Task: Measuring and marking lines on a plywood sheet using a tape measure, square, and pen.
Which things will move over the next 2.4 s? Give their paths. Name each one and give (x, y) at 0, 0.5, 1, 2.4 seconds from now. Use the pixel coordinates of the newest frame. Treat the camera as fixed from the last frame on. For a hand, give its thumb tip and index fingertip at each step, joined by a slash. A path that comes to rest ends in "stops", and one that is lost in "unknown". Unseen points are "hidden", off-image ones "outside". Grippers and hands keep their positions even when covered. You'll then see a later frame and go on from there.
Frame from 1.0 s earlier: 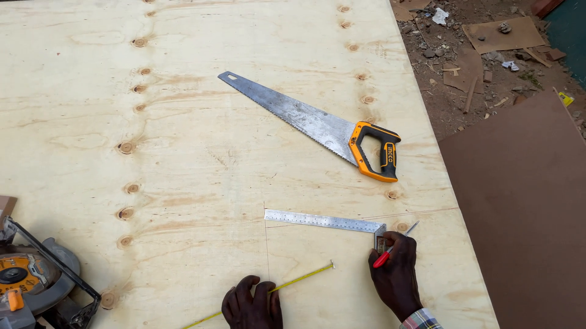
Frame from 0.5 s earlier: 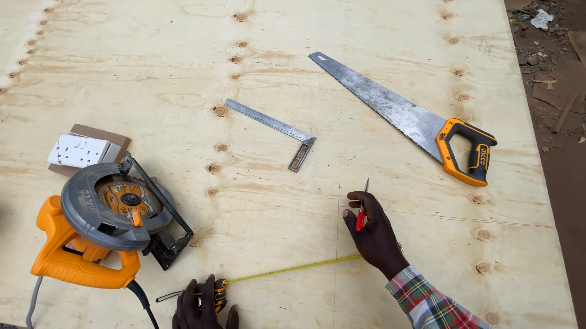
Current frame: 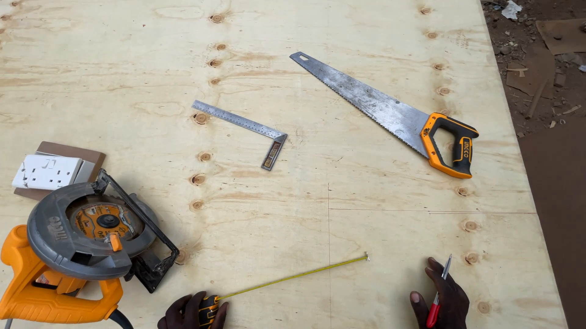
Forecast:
black and orange tape measure: (208, 311) (204, 285) (212, 261) (199, 287)
clear pen with red cap: (439, 292) (435, 277) (271, 230) (199, 262)
large plywood sheet: (284, 142) (284, 142) (284, 142) (259, 249)
left hand: (225, 300)/(203, 290) (223, 279)/(195, 269) (222, 257)/(198, 244) outside
right hand: (413, 289)/(428, 268) (410, 285)/(422, 263) (276, 241)/(262, 220) outside

